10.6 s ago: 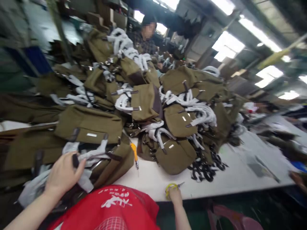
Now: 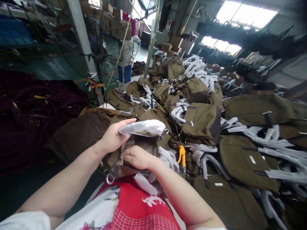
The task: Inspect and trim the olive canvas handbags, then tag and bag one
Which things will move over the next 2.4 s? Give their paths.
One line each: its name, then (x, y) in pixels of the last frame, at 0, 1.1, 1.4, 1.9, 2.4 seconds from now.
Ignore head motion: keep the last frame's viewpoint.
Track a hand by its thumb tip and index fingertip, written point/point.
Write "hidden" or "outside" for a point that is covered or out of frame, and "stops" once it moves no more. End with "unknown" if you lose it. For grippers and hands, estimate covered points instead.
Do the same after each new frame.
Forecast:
olive canvas handbag with wrapped handles: (134, 144) (94, 133) (87, 131) stops
olive canvas handbag with wrapped handles: hidden (155, 126) (153, 127) (151, 142) (160, 149)
right hand: (124, 157)/(130, 161) (175, 137)/(173, 141) (140, 148)/(140, 142) (160, 159)/(161, 160) (191, 152)/(191, 142)

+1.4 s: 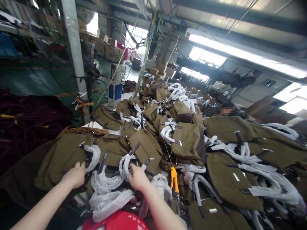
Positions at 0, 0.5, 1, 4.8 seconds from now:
olive canvas handbag with wrapped handles: (65, 160) (70, 169) stops
olive canvas handbag with wrapped handles: (144, 151) (144, 176) (152, 181) (81, 159)
left hand: (82, 175)/(84, 163) (133, 178)/(139, 164) (153, 166)/(144, 174) (52, 148)/(49, 139)
right hand: (129, 177)/(129, 169) (153, 196)/(154, 196) (182, 182)/(182, 170) unknown

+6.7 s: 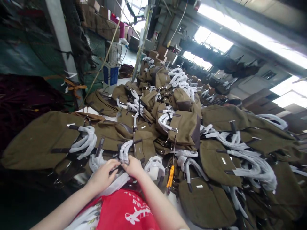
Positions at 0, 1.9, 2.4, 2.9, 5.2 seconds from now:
olive canvas handbag with wrapped handles: (141, 147) (146, 170) (142, 174) (147, 174) hidden
left hand: (116, 169)/(120, 165) (148, 155)/(145, 164) (150, 157)/(146, 166) (148, 157)/(144, 168) unknown
right hand: (122, 164)/(124, 160) (139, 187)/(140, 185) (152, 172)/(152, 172) (172, 160)/(170, 160) unknown

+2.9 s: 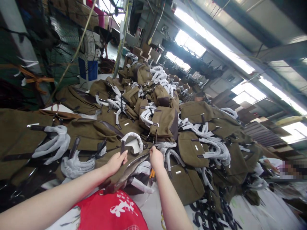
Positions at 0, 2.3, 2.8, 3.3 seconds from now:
olive canvas handbag with wrapped handles: (129, 167) hidden hidden outside
orange air blow gun: (153, 172) hidden (150, 166) (158, 161)

